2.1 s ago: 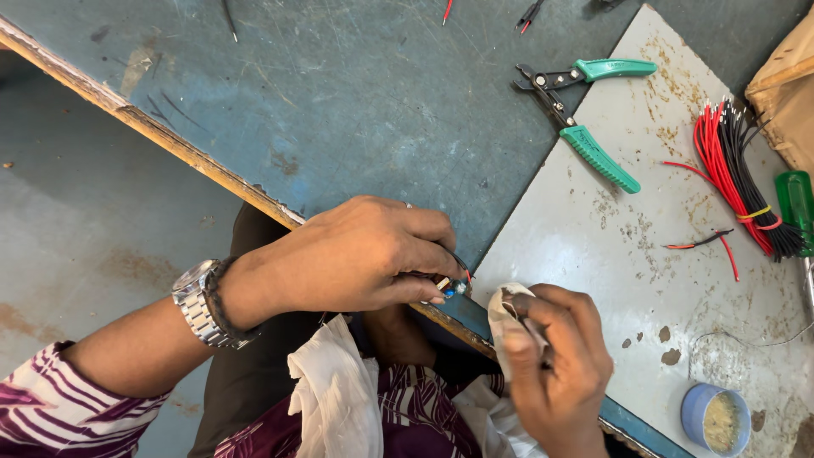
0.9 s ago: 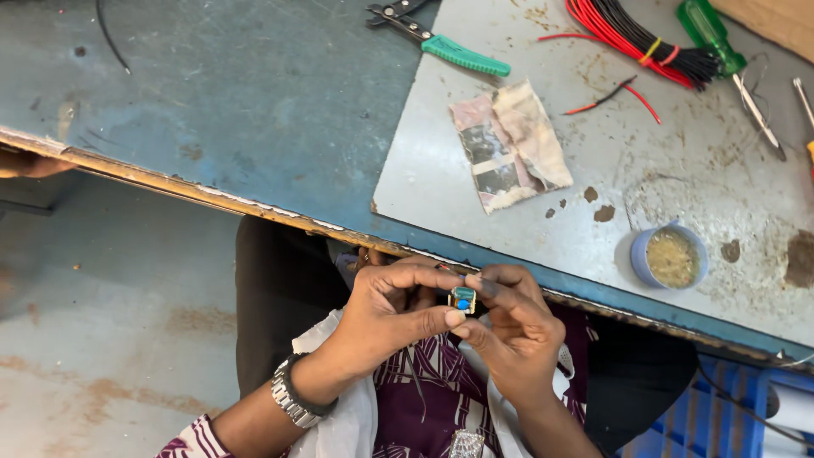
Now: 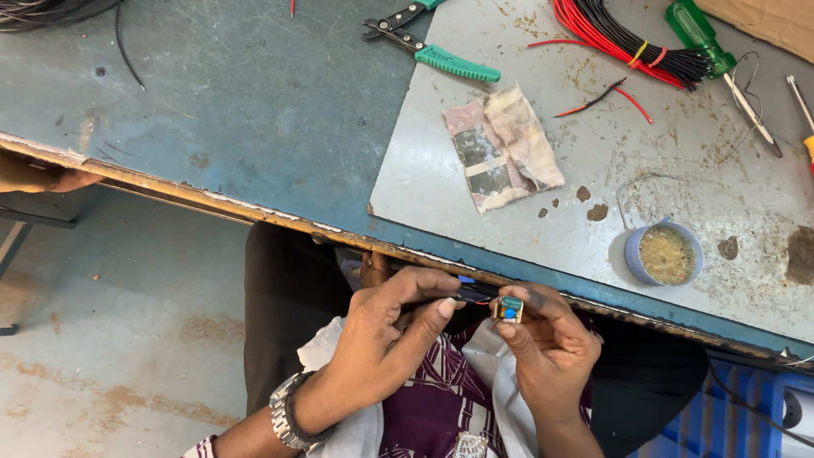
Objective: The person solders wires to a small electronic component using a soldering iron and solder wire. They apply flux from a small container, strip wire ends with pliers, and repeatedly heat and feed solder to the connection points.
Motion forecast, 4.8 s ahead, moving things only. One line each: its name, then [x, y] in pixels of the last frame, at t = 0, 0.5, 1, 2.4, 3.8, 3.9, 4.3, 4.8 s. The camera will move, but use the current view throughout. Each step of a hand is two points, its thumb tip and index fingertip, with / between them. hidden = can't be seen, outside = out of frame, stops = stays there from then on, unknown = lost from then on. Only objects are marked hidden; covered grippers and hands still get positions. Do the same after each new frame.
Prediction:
small green circuit board: [510, 309] [500, 317] [484, 321] [466, 331] [458, 341] [454, 342] [439, 339] [432, 331]
short black cable: [468, 299] [464, 318] hidden hidden hidden hidden hidden hidden
left hand: [447, 304]/[452, 282] [449, 321]/[453, 315] [456, 336]/[460, 323] [439, 352]/[435, 354] [430, 347]/[427, 347] [427, 348]/[423, 346] [418, 343]/[418, 339] [413, 333]/[414, 331]
right hand: [500, 324]/[514, 293] [495, 334]/[505, 301] [481, 340]/[493, 305] [465, 347]/[476, 316] [453, 356]/[465, 329] [450, 356]/[461, 329] [439, 354]/[449, 327] [430, 347]/[440, 317]

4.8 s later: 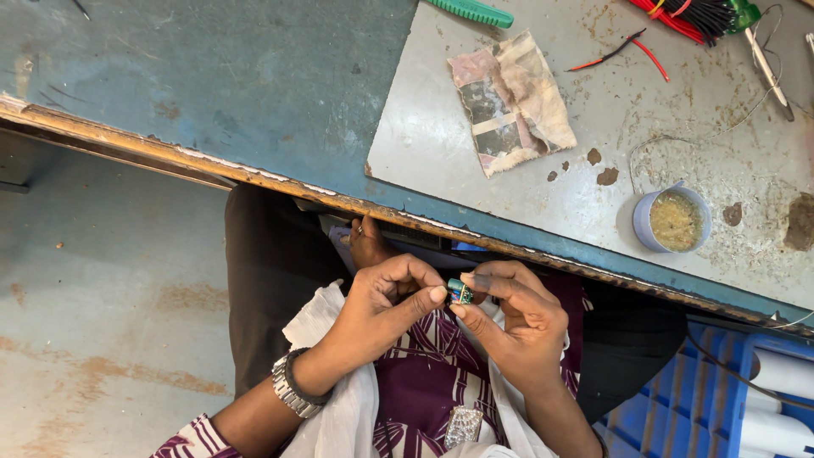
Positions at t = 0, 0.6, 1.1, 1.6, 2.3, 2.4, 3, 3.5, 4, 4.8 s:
small green circuit board: [460, 293] [495, 189] [476, 240] [586, 302] [693, 323] [693, 320] [692, 314] [689, 314] [661, 311] [591, 329]
short black cable: hidden hidden hidden [578, 299] [722, 230] [718, 229] [712, 229] [729, 228] [682, 266] hidden
left hand: [438, 295]/[439, 294] [458, 195]/[461, 190] [452, 247]/[453, 246] [562, 296]/[560, 292] [701, 220]/[706, 218] [696, 219]/[701, 216] [689, 221]/[695, 217] [718, 226]/[713, 220] [668, 262]/[663, 257] [586, 360]/[575, 348]
right hand: [459, 310]/[469, 278] [490, 214]/[511, 171] [476, 259]/[491, 229] [582, 313]/[630, 299] [684, 330]/[722, 325] [685, 326]/[722, 322] [686, 320]/[720, 316] [681, 321]/[717, 316] [652, 320]/[693, 303] [587, 351]/[601, 318]

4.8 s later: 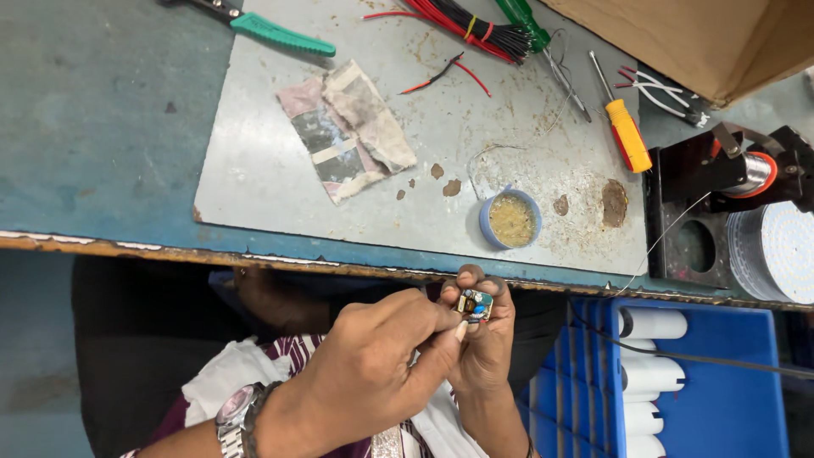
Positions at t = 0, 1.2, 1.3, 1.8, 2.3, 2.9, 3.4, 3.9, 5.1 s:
small green circuit board: [474, 305] [472, 309] [472, 309] [472, 315] [472, 318] [467, 319] [405, 324] [323, 290] [344, 227]
left hand: [457, 337]/[444, 327] [456, 338]/[444, 335] [455, 338]/[443, 334] [457, 347]/[445, 340] [454, 355]/[441, 346] [450, 352]/[436, 342] [375, 339]/[373, 326] [299, 312]/[310, 295] [344, 243]/[333, 211]
right hand: [473, 327]/[482, 292] [467, 330]/[480, 297] [466, 329]/[479, 296] [467, 336]/[479, 301] [470, 339]/[480, 305] [462, 341]/[475, 308] [410, 342]/[420, 308] [325, 311]/[325, 279] [358, 237]/[356, 203]

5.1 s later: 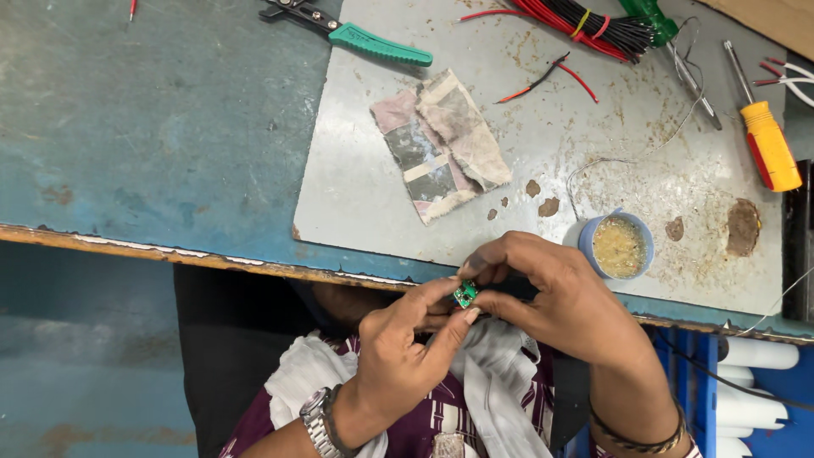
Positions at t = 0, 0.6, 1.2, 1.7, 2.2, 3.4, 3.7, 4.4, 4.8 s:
small green circuit board: [466, 294] [473, 296] [444, 309] [434, 330] [469, 330] [473, 285] [471, 283] [461, 290] [462, 293]
blue-handled soldering iron: hidden hidden hidden outside hidden [757, 300] [758, 281] [776, 324] [794, 347]
left hand: [466, 314]/[455, 278] [473, 318]/[460, 286] [444, 332]/[430, 299] [437, 354]/[422, 326] [470, 354]/[454, 321] [471, 308]/[459, 272] [468, 306]/[455, 268] [460, 314]/[447, 277] [464, 314]/[448, 281]
right hand: [478, 303]/[478, 267] [525, 328]/[543, 299] outside outside unknown

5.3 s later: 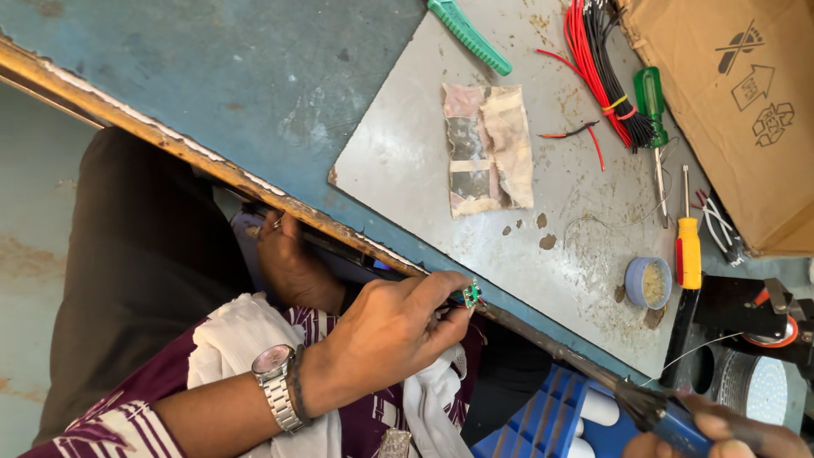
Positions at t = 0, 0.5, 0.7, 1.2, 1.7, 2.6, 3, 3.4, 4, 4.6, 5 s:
small green circuit board: [469, 295] [467, 295] [467, 294] [466, 294] [468, 297] [467, 296] [469, 299] [469, 299] [467, 303] [453, 326] [440, 333]
blue-handled soldering iron: [661, 416] [655, 397] [648, 391] [649, 386] [673, 392] [651, 390] [650, 390] [682, 395] [696, 398] [688, 422] [661, 429]
left hand: [465, 317]/[461, 280] [463, 319]/[460, 280] [463, 320]/[461, 281] [464, 318]/[459, 280] [464, 319]/[460, 281] [464, 319]/[460, 282] [463, 321]/[461, 284] [466, 322]/[462, 284] [469, 323]/[467, 288] [448, 353]/[451, 315] [412, 360]/[436, 317]
right hand: [725, 424]/[697, 403] [726, 410]/[701, 397] [721, 406]/[698, 400] [718, 407]/[699, 391] [720, 388]/[701, 405] [727, 411]/[709, 389] [711, 399]/[681, 392] [718, 391]/[701, 418] [714, 398]/[707, 409] outside/[706, 441] outside/[672, 451]

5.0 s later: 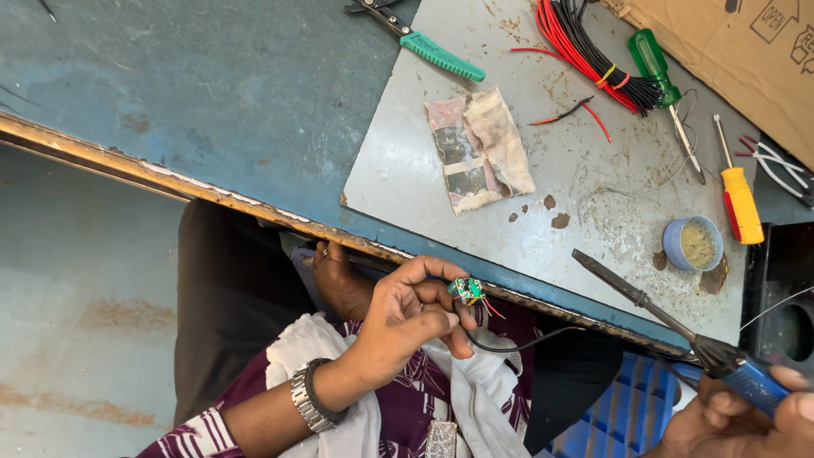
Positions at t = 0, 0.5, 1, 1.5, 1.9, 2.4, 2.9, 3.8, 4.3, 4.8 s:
small green circuit board: [467, 290] [460, 300] [495, 371] [527, 364] [516, 367] [514, 362] [493, 372] [431, 341] [405, 313] [476, 349]
short black cable: [509, 350] [498, 360] [485, 410] [500, 376] [461, 444] [466, 431] [456, 452] hidden hidden [497, 452]
blue-handled soldering iron: [735, 368] [722, 376] [571, 333] [617, 326] [611, 333] [609, 331] [590, 345] [810, 424] outside hidden
left hand: [445, 317]/[461, 277] [432, 326]/[456, 285] [466, 390]/[493, 346] [480, 375]/[476, 341] [472, 363]/[472, 348] [467, 365]/[469, 351] [458, 387]/[467, 366] [422, 362]/[431, 329] [401, 327]/[410, 286] [472, 362]/[488, 332]
right hand: [793, 403]/[754, 390] [776, 412]/[746, 393] [493, 397]/[563, 376] [524, 379]/[610, 361] [507, 382]/[599, 377] [503, 379]/[594, 371] [491, 391]/[576, 384] outside/[786, 455] outside outside

